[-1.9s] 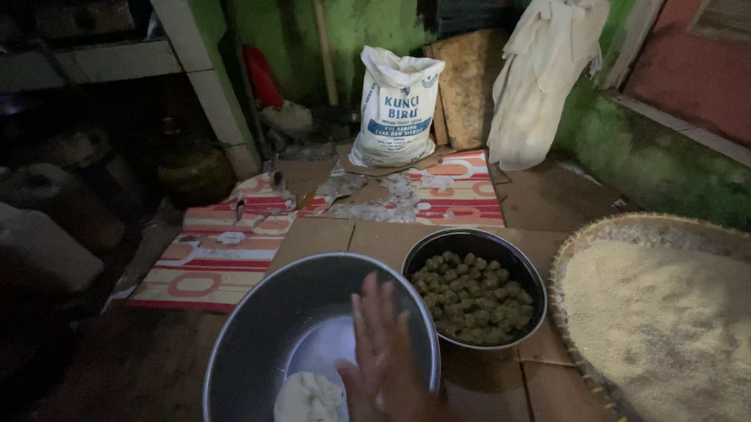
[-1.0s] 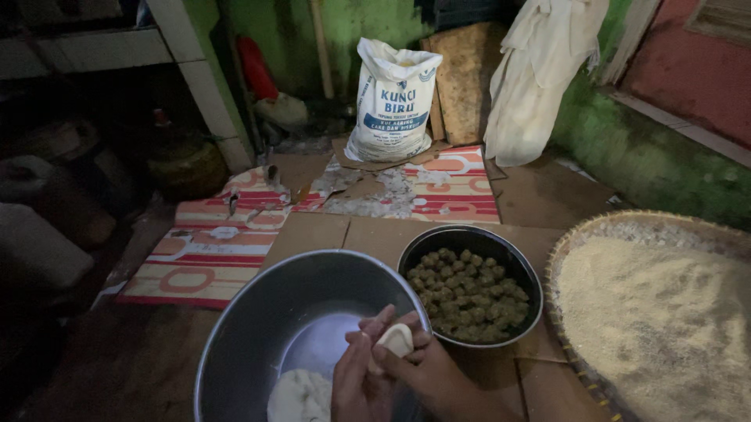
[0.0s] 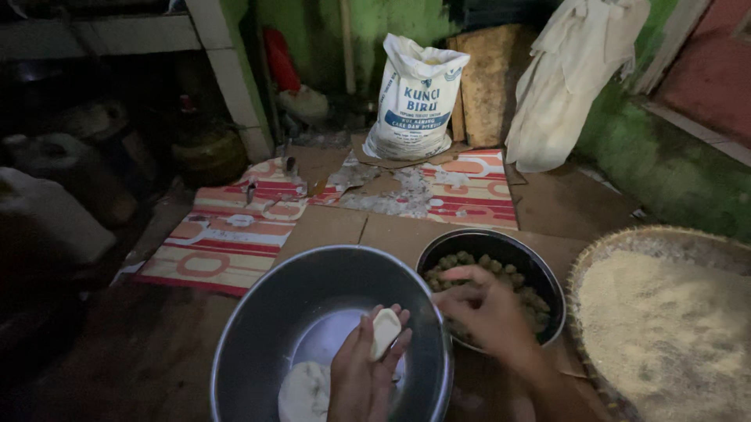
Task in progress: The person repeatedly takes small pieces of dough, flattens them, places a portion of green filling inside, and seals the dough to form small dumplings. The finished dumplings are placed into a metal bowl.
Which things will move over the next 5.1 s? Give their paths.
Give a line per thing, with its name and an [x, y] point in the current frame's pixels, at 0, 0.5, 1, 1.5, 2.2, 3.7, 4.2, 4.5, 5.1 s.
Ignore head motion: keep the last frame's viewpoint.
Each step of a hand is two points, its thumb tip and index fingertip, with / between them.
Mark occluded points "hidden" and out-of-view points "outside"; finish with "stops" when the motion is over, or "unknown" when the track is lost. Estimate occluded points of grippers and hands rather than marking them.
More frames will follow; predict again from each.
small white dough piece: [384, 332] [303, 327] [310, 337] [359, 336] [384, 342] hidden hidden hidden hidden
small white dough piece: hidden hidden hidden hidden hidden [373, 371] [359, 354] [370, 349] hidden
green filling ball: hidden hidden hidden [364, 334] [390, 342] hidden hidden hidden hidden
left hand: [363, 319]/[383, 315] [295, 323]/[303, 306] [280, 337]/[309, 318] [319, 337]/[363, 309] [383, 366]/[369, 328] [315, 334]/[310, 326] [358, 381]/[352, 339] [361, 365]/[353, 345] [301, 335]/[325, 296]
right hand: [442, 301]/[444, 283] [375, 391]/[364, 378] [374, 390]/[373, 374] [372, 368]/[379, 333] [401, 369]/[400, 325] [393, 388]/[398, 369] [363, 362]/[356, 339] [367, 346]/[368, 347] [412, 312]/[403, 343]

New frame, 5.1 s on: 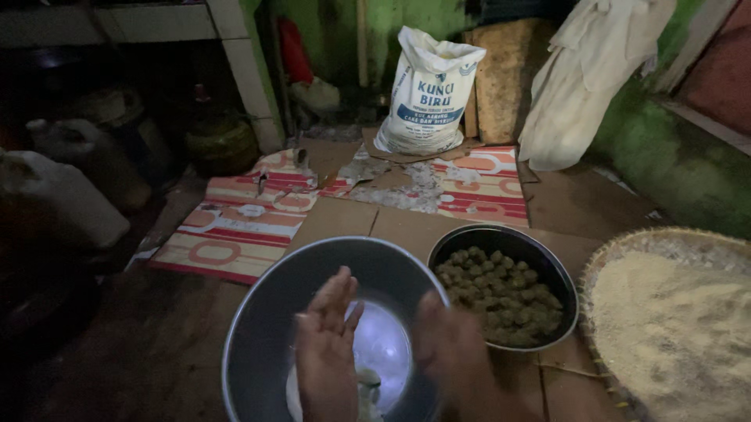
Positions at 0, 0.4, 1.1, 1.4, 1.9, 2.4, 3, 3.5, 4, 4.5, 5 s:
small white dough piece: hidden hidden [396, 336] [392, 338] [363, 327] [373, 325] [390, 334] [396, 343] [406, 338] [499, 313] hidden
small white dough piece: [367, 377] [367, 377] [367, 377] [367, 377] [367, 377] [367, 377] [367, 377] [367, 377] [367, 377] [367, 377] [372, 351]
left hand: [314, 322]/[337, 285] [315, 336]/[347, 291] [380, 332]/[397, 311] [371, 331]/[395, 310] [355, 320]/[367, 306] [342, 315]/[375, 300] [399, 345]/[395, 310] [392, 353]/[386, 323] [395, 348]/[389, 318] [350, 329]/[330, 294] [279, 327]/[291, 315]
right hand: [423, 303]/[413, 334] [359, 337]/[386, 278] [407, 325]/[392, 302] [395, 337]/[384, 337] [504, 312]/[520, 305] [421, 324]/[430, 288] [408, 341]/[413, 311] [408, 363]/[407, 326] [427, 351]/[422, 325] [551, 291]/[491, 277] [363, 381]/[360, 368]

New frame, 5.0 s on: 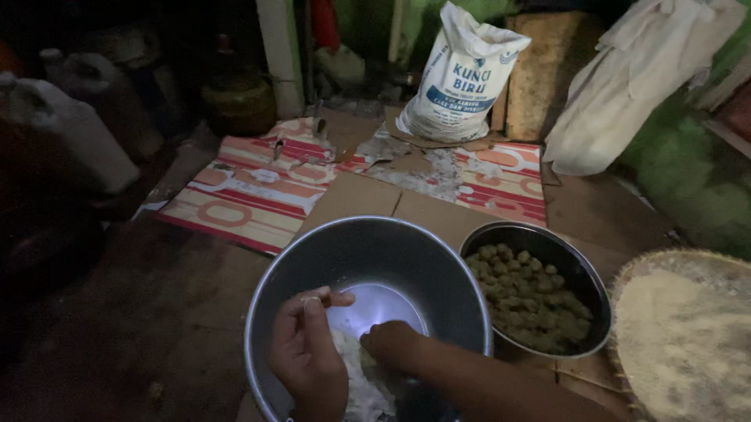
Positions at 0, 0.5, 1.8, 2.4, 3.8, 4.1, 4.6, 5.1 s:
small white dough piece: [402, 341] [409, 315] hidden [438, 332] [428, 310] [435, 338] [444, 332] [456, 332]
green filling ball: hidden hidden hidden hidden [427, 308] [421, 331] hidden hidden
left hand: [313, 303]/[326, 292] [311, 302]/[330, 300] [409, 324]/[427, 305] [397, 317]/[427, 301] [404, 316]/[399, 282] [430, 349]/[427, 319] [423, 342]/[425, 322] [448, 350]/[445, 332]
right hand: [373, 363]/[370, 350] [424, 282]/[407, 295] [445, 346]/[443, 297] [424, 328]/[405, 309] [438, 334]/[447, 314] [445, 336]/[438, 312] [438, 352]/[442, 332] [457, 334]/[455, 325]

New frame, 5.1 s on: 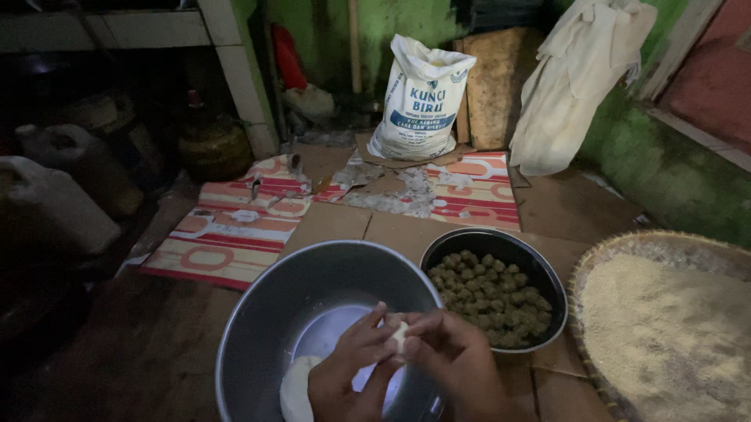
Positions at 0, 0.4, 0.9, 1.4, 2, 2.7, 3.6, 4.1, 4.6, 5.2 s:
small white dough piece: [398, 338] [489, 319] hidden hidden hidden hidden hidden hidden hidden hidden
small white dough piece: hidden hidden hidden hidden [321, 372] [364, 353] [368, 348] [426, 328] [397, 351] [364, 378]
left hand: [405, 358]/[397, 341] [320, 332]/[310, 299] [227, 333]/[239, 325] [248, 331]/[253, 336] [255, 335]/[265, 340] [304, 319]/[336, 279] [347, 313]/[382, 353] [381, 350]/[380, 343] [320, 312]/[348, 281] [332, 314]/[363, 294]
right hand: [414, 341]/[414, 334] [521, 298]/[492, 306] [322, 386]/[298, 348] [318, 411]/[287, 378] [319, 396]/[313, 378] [345, 329]/[361, 274] [371, 358]/[367, 303] [418, 335]/[415, 322] [395, 324]/[376, 294] [355, 370]/[365, 309]

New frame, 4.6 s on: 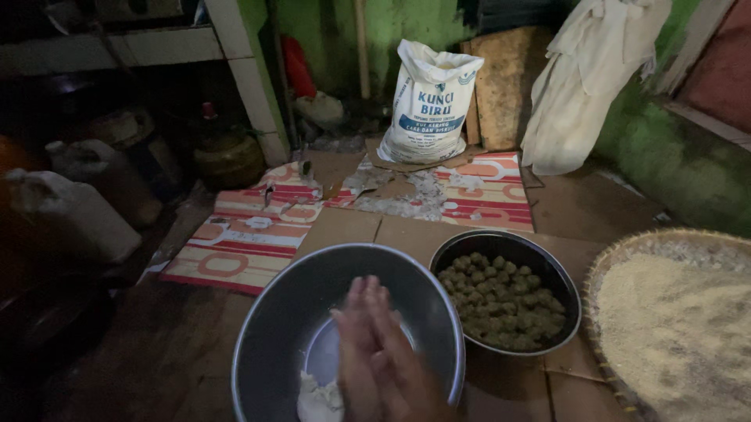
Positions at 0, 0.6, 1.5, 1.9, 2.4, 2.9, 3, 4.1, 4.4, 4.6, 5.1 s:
small white dough piece: [407, 354] [375, 381] [398, 340] [370, 335] [378, 330] [388, 341] [391, 347] [411, 338] [490, 304] [551, 278] hidden
small white dough piece: hidden hidden hidden [394, 365] [394, 365] [394, 365] [394, 365] [394, 365] [394, 365] [394, 365] [374, 355]
left hand: [330, 316]/[358, 285] [343, 318]/[374, 298] [378, 326]/[396, 315] [361, 323]/[373, 310] [332, 327]/[375, 302] [398, 352]/[391, 318] [399, 353]/[394, 323] [410, 362]/[411, 342] [409, 362]/[400, 330] [336, 330]/[336, 309] [342, 334]/[337, 324]
right hand: [404, 327]/[386, 297] [365, 374]/[375, 313] [418, 318]/[394, 308] [465, 315]/[453, 295] [388, 348]/[396, 321] [408, 346]/[413, 322] [411, 348]/[408, 317] [421, 348]/[424, 336] [426, 333]/[412, 353] [591, 292]/[559, 298] [404, 383]/[405, 359]

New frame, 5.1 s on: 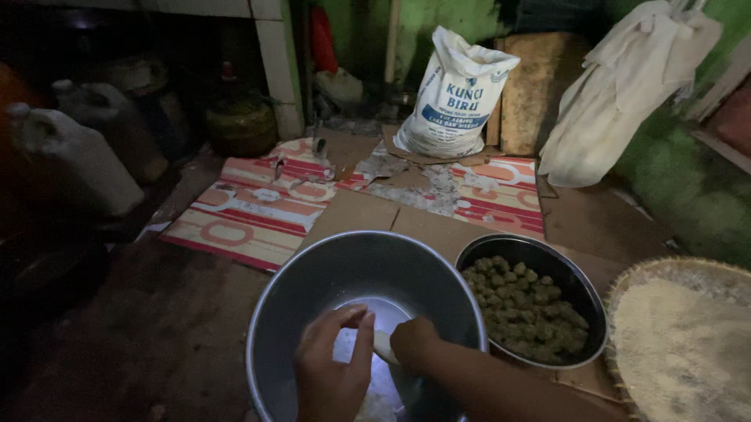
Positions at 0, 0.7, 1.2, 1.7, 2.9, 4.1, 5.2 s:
small white dough piece: [384, 346] [402, 340] [491, 334] hidden [440, 345] [415, 329] [440, 341]
left hand: [369, 324]/[364, 312] [403, 355]/[402, 324] [417, 362]/[408, 308] [364, 333]/[398, 286] [403, 327]/[435, 313] [370, 321]/[417, 303] [417, 347]/[421, 330]
right hand: [409, 376]/[411, 353] [403, 338]/[403, 335] [476, 294]/[468, 311] [406, 324]/[429, 279] [427, 342]/[412, 321] [431, 357]/[438, 324] [443, 364]/[446, 342]

